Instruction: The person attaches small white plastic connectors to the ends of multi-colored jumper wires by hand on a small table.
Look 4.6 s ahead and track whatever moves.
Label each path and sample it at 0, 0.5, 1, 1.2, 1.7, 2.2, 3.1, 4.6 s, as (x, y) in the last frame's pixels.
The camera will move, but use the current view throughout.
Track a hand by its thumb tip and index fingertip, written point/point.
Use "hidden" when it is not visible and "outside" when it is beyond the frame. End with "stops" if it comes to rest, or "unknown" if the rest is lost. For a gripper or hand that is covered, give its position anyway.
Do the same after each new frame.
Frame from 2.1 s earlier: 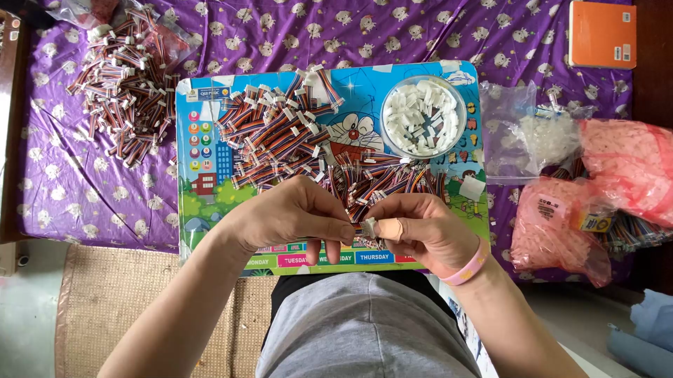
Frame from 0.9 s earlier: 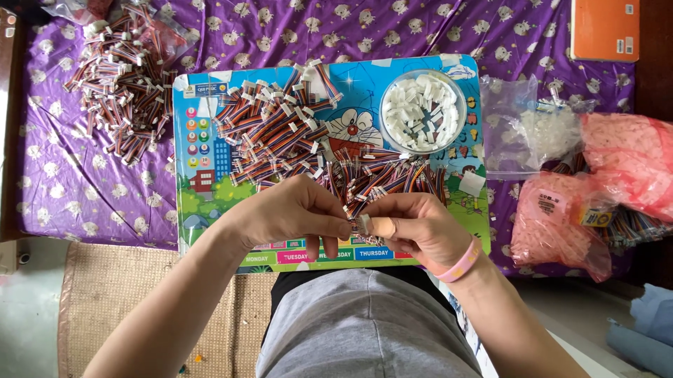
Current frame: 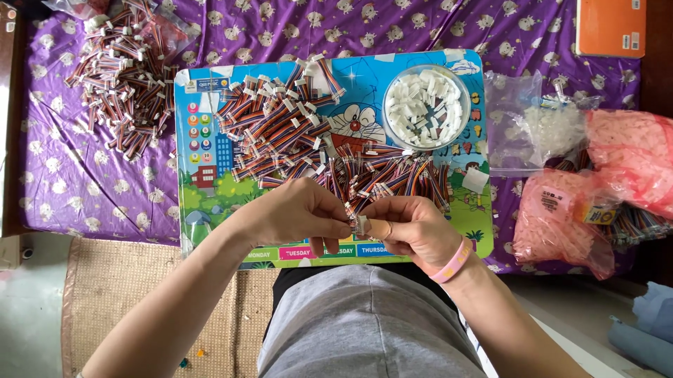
multi-colored jumper wire: (353, 224) (352, 222) (354, 218) (350, 216) (280, 193) (218, 172) stops
multi-colored jumper wire: hidden hidden hidden hidden hidden hidden (340, 200) (369, 214)
left hand: (349, 233)/(355, 233) (351, 223)/(352, 233) (348, 219)/(355, 233) (345, 217)/(345, 228) (305, 191)/(310, 193) (329, 194)/(323, 190) (347, 185)/(356, 194) (364, 224)/(373, 229)
right hand: (362, 225)/(360, 218) (354, 224)/(357, 215) (355, 217)/(355, 208) (352, 219)/(354, 213) (357, 197)/(354, 198) (362, 202)/(357, 203) (377, 202)/(370, 212) (382, 211)/(370, 201)

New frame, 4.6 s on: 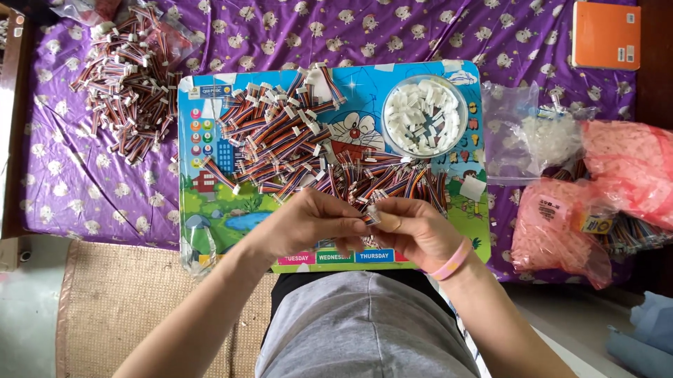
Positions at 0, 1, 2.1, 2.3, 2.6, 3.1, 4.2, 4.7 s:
multi-colored jumper wire: (368, 219) (360, 228) (361, 225) (362, 219) (360, 214) (353, 213) (241, 199) (241, 199)
small white plastic connector: (373, 215) (370, 224) (366, 227) (368, 219) (367, 214) (359, 217) hidden hidden
left hand: (362, 229)/(371, 234) (355, 239)/(362, 236) (359, 230)/(364, 236) (363, 225)/(370, 232) (361, 219)/(364, 234) (350, 217)/(350, 229) (346, 185)/(340, 196) (364, 207)/(367, 215)
right hand: (381, 217)/(369, 207) (381, 229)/(370, 217) (360, 227)/(362, 217) (361, 219)/(363, 206) (363, 214)/(365, 205) (356, 219)/(358, 210) (347, 211)/(341, 213) (356, 221)/(347, 217)

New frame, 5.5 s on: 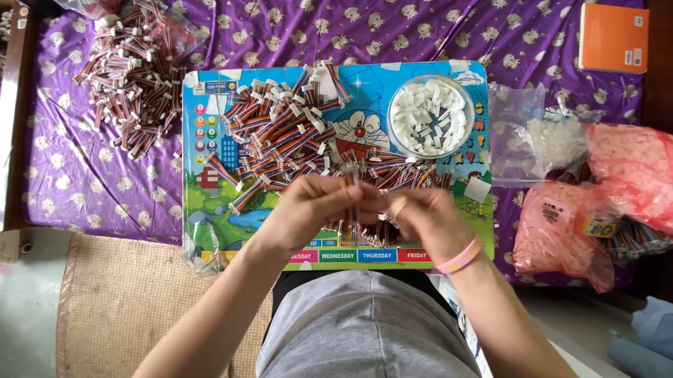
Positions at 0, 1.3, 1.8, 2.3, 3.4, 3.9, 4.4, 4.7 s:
multi-colored jumper wire: (354, 202) (366, 183) (368, 182) (364, 184) (369, 205) (357, 200) (375, 227) (369, 222)
left hand: (362, 190)/(377, 197) (374, 184)/(381, 191) (364, 181)/(372, 195) (371, 183)/(389, 192) (383, 213)/(383, 227) (360, 201)/(367, 208) (377, 236)/(379, 247) (372, 233)/(376, 244)
right hand: (391, 202)/(380, 209) (352, 220)/(355, 233) (364, 221)/(366, 237) (364, 221)/(376, 241) (374, 188)/(374, 200) (400, 202)/(374, 168) (383, 205)/(364, 182) (378, 227)/(367, 188)

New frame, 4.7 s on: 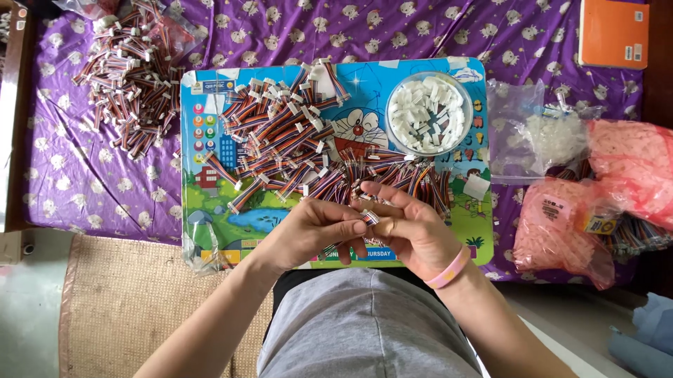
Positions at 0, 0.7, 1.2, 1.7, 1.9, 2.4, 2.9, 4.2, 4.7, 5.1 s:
small white plastic connector: (381, 203) (377, 223) (377, 222) (378, 223) (376, 223) (376, 223) (374, 221) stops
left hand: (368, 229)/(372, 241) (365, 235)/(365, 242) (365, 234)/(365, 241) (365, 234)/(367, 240) (365, 238)/(368, 239) (364, 237)/(368, 235) (363, 228)/(366, 232) (366, 227)/(367, 238) (363, 220)/(370, 229) (360, 216)/(366, 218)
right hand: (374, 224)/(363, 185) (385, 225)/(376, 215) (387, 226)/(377, 216) (388, 229)/(378, 218) (387, 229)/(377, 220) (384, 225)/(376, 217) (379, 223)/(374, 213) (371, 220)/(372, 213) stops

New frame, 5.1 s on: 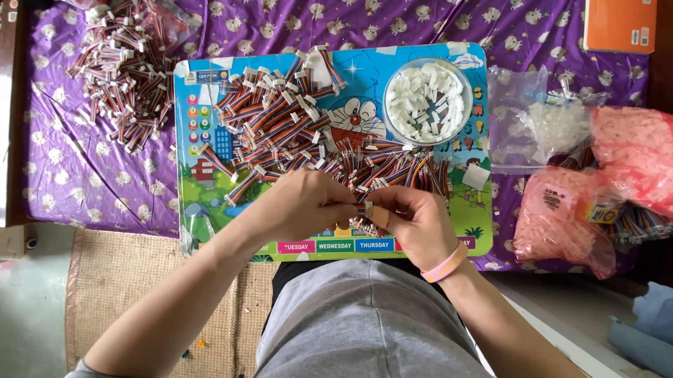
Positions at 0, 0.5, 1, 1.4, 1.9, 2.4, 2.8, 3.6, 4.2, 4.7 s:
multi-colored jumper wire: (360, 209) (345, 211) (260, 212) (212, 213) (215, 201) (226, 200) stops
multi-colored jumper wire: hidden hidden hidden hidden hidden hidden hidden (335, 203) (351, 180) (363, 176)
small white plastic connector: (368, 209) (353, 211) hidden hidden hidden hidden hidden hidden hidden hidden
handful of white plastic connectors: hidden hidden hidden hidden hidden hidden hidden (435, 126) (413, 167) (391, 208)
left hand: (355, 208)/(362, 210) (339, 211)/(343, 223) (251, 180)/(249, 171) (271, 181)/(260, 171) (273, 177)/(266, 167) (318, 194)/(313, 191) (326, 185)/(319, 202) (330, 201)/(331, 211) (352, 195)/(351, 207) (374, 198)/(358, 221)
right hand: (368, 210)/(365, 205) (351, 212)/(351, 205) (429, 136)/(433, 136) (405, 112)/(415, 87) (401, 112)/(411, 102) (405, 109)/(416, 116) (439, 88)/(437, 95) (444, 104)/(425, 106) (358, 207)/(356, 218) (358, 216)/(365, 227)

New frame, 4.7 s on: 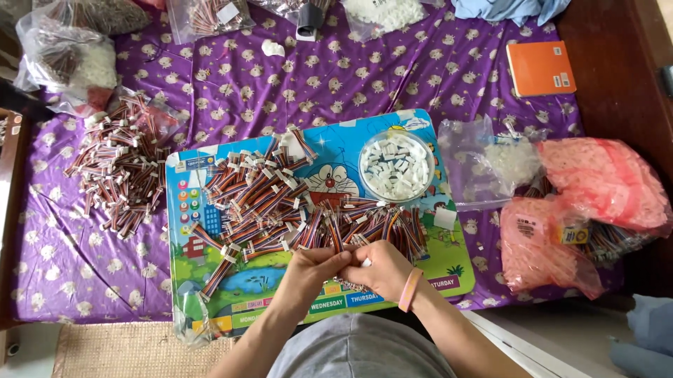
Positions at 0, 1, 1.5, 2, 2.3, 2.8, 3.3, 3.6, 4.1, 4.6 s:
multi-colored jumper wire: (336, 237) (331, 242) (332, 233) (334, 251) (333, 252) (336, 256) stops
handful of white plastic connectors: (366, 262) (370, 234) (368, 256) (362, 258) (366, 265) hidden hidden hidden hidden hidden
left hand: (349, 256)/(337, 279) (343, 257)/(351, 263) (332, 240)/(344, 248) (328, 260)/(342, 261) (327, 261)/(338, 266) (333, 266)/(342, 271) (333, 266)/(336, 272) stops
right hand: (337, 274)/(345, 284) (333, 237)/(327, 240) (341, 231)/(340, 236) (349, 245)/(335, 235) (343, 248)/(340, 245) (341, 256)/(329, 243) (357, 256)/(345, 245) stops

